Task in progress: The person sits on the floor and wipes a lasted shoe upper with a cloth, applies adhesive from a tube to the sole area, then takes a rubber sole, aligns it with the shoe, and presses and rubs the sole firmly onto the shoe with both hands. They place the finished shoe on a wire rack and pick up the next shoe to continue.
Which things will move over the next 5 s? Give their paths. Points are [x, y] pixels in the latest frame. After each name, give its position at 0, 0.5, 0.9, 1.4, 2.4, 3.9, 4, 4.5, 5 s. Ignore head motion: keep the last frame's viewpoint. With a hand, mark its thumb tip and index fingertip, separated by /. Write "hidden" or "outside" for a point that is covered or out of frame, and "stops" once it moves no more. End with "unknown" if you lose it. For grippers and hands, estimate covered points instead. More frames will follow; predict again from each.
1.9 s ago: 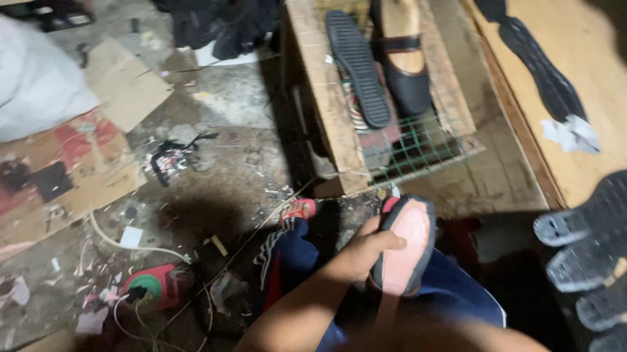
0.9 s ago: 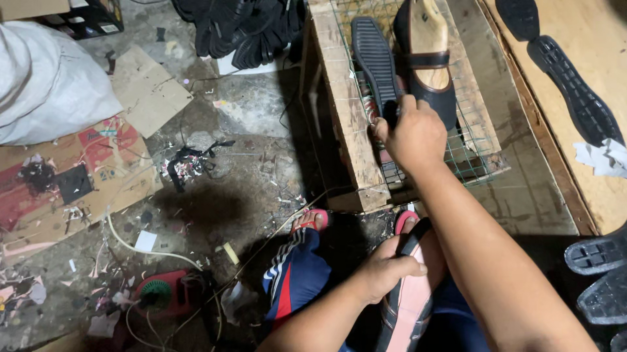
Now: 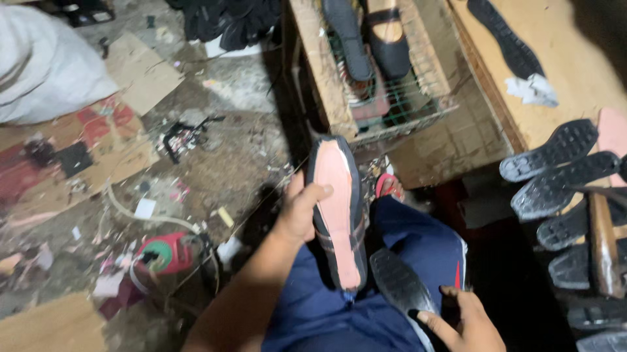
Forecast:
black strapped shoe on a last: [337, 210] [297, 255] [318, 264] [314, 273] [334, 267] [321, 254] [320, 256] [309, 264] [312, 249]
black ribbed rubber sole: [409, 298] [424, 308] [471, 310] [414, 305] [347, 283] [334, 299] [332, 301] [297, 281] [301, 266]
left hand: [326, 188]/[339, 168] [285, 258]/[298, 215] [316, 255]/[315, 204] [322, 248]/[316, 225] [353, 300]/[354, 229] [332, 296]/[334, 244] [330, 296]/[332, 246] [271, 252]/[276, 211] [254, 228]/[240, 202]
right hand: [421, 309]/[443, 282] [438, 334]/[431, 295] outside/[452, 295] [443, 323]/[416, 283] [366, 284]/[360, 268] [352, 290]/[347, 275] [351, 291]/[346, 277] [323, 324]/[317, 305] [363, 308]/[358, 269]

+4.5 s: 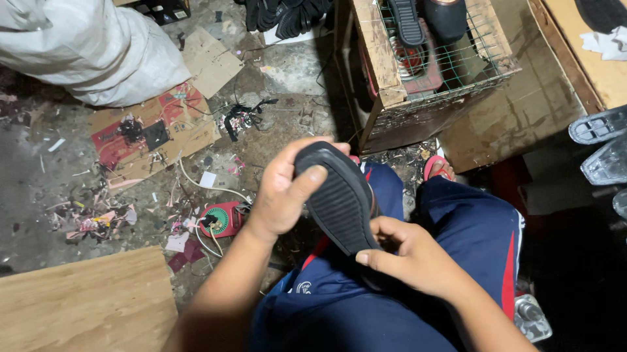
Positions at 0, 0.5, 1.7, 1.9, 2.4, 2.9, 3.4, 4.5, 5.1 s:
black strapped shoe on a last: [355, 196] [358, 187] [455, 265] [458, 263] [463, 262] [433, 250] [440, 245] [453, 243] [451, 245]
black ribbed rubber sole: [343, 210] [347, 202] [459, 294] [462, 292] [466, 285] [444, 273] [439, 283] [436, 287] [433, 287]
left hand: [322, 170]/[328, 139] [307, 161]/[295, 141] [384, 308]/[408, 261] [396, 310]/[415, 257] [419, 307]/[418, 275] [469, 213]/[476, 207] [486, 204]/[495, 222] [466, 296]/[491, 228] [470, 291]/[484, 234]
right hand: [365, 259]/[360, 244] [406, 248]/[403, 213] [546, 291]/[547, 266] [543, 289]/[544, 266] [539, 289]/[560, 262] [522, 266]/[518, 241] [476, 291]/[499, 250] [466, 294]/[490, 271] [460, 294]/[481, 270]

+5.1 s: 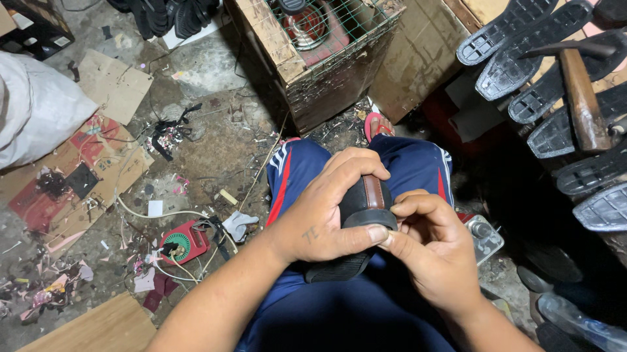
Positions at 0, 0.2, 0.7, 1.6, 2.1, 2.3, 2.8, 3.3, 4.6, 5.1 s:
black strapped shoe on a last: [361, 198] [361, 201] [348, 199] [328, 202] [318, 206] [317, 206] [315, 205] [319, 201] [333, 194] [334, 195]
black ribbed rubber sole: [355, 244] [355, 245] [364, 225] [343, 224] [334, 222] [333, 222] [331, 222] [332, 222] [337, 215] [336, 216]
left hand: [380, 238]/[379, 180] [379, 239]/[376, 180] [348, 232]/[339, 178] [305, 228]/[303, 191] [287, 225]/[292, 198] [290, 224]/[292, 198] [290, 223]/[289, 201] [289, 223]/[292, 199] [298, 214]/[300, 195] [299, 215]/[301, 197]
right hand: [386, 241]/[398, 213] [385, 245]/[399, 212] [364, 234]/[366, 197] [317, 232]/[325, 214] [300, 231]/[303, 208] [302, 226]/[309, 213] [299, 227]/[307, 211] [314, 229]/[321, 212] [338, 214]/[350, 206] [340, 212]/[349, 204]

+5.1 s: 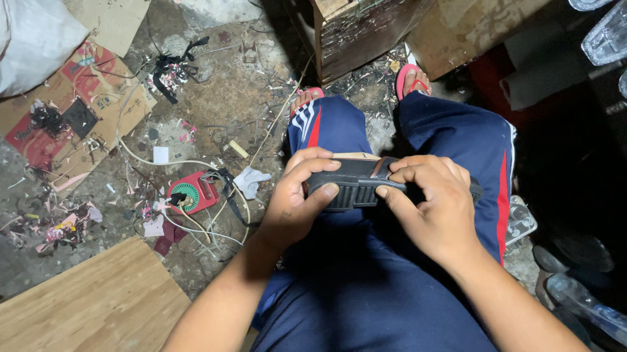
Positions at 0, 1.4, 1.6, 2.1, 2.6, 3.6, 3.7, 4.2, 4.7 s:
black strapped shoe on a last: [378, 170] [378, 163] [387, 167] [429, 112] [387, 172] [396, 181] stops
black ribbed rubber sole: [378, 196] [379, 189] [387, 191] [398, 81] [377, 195] [384, 203] stops
left hand: [333, 191]/[335, 168] [354, 186]/[344, 153] [354, 188]/[345, 157] [358, 184]/[362, 146] [391, 265]/[395, 249] [389, 203]/[399, 180] [391, 203]/[399, 181] [395, 204]/[398, 181] [396, 206]/[402, 179]
right hand: [383, 191]/[396, 184] [409, 192]/[429, 157] [428, 199]/[452, 169] [383, 256]/[429, 153] [440, 225]/[428, 168] [406, 200]/[422, 196] [405, 199]/[423, 197] [408, 205]/[437, 179] [422, 222]/[437, 196]

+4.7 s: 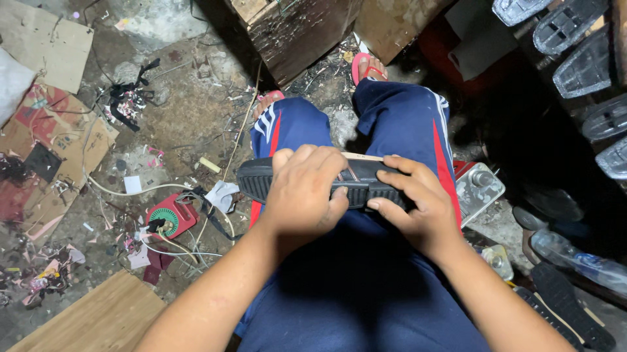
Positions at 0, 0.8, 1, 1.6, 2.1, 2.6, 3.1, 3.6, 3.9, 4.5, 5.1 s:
black strapped shoe on a last: [343, 169] [345, 169] [347, 169] [341, 170] [341, 171] [329, 167] [326, 165] [326, 167] [330, 161] [319, 163] [325, 153]
black ribbed rubber sole: [331, 193] [323, 193] [324, 192] [320, 194] [323, 193] [327, 193] [324, 194] [324, 195] [331, 190] [321, 192] [323, 178]
left hand: [342, 194]/[343, 167] [361, 191]/[352, 177] [361, 191]/[352, 177] [360, 191]/[352, 174] [356, 195]/[350, 168] [307, 198]/[309, 171] [314, 185]/[307, 172] [317, 184]/[308, 169] [306, 184]/[298, 152] [299, 183]/[287, 162] [317, 214]/[281, 159]
right hand: [375, 205]/[384, 177] [374, 202]/[395, 164] [384, 204]/[401, 177] [384, 200]/[384, 165] [387, 202]/[389, 166] [354, 201]/[353, 176] [338, 193]/[343, 178] [339, 186]/[354, 160] [344, 186]/[352, 162] [323, 185]/[332, 161] [325, 167]/[324, 145]

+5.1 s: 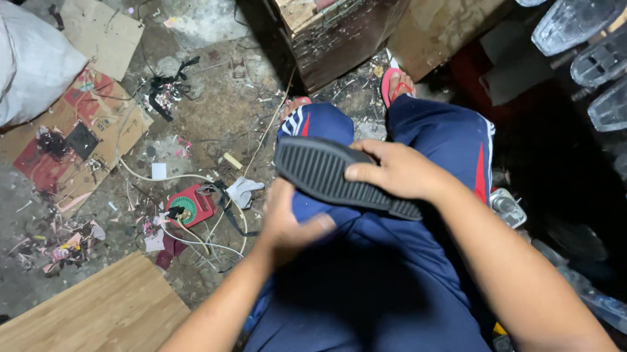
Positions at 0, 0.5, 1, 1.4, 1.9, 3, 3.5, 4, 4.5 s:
black strapped shoe on a last: [349, 161] [378, 163] [368, 168] [369, 166] [367, 169] [382, 163] [382, 166] [387, 165] [390, 164]
black ribbed rubber sole: [345, 186] [384, 188] [368, 193] [370, 190] [369, 193] [385, 190] [384, 192] [387, 192] [390, 192]
left hand: [335, 219]/[307, 162] [356, 207]/[383, 137] [342, 196]/[374, 155] [362, 191]/[371, 150] [364, 187]/[371, 154] [384, 185]/[380, 146] [383, 184]/[382, 156] [385, 185]/[387, 155] [397, 183]/[393, 146]
right hand: [348, 175]/[349, 154] [394, 209]/[360, 199] [383, 192]/[394, 159] [377, 185]/[388, 174] [375, 184]/[387, 168] [400, 179]/[411, 169] [402, 187]/[416, 162] [409, 184]/[421, 173] [409, 180]/[424, 170]

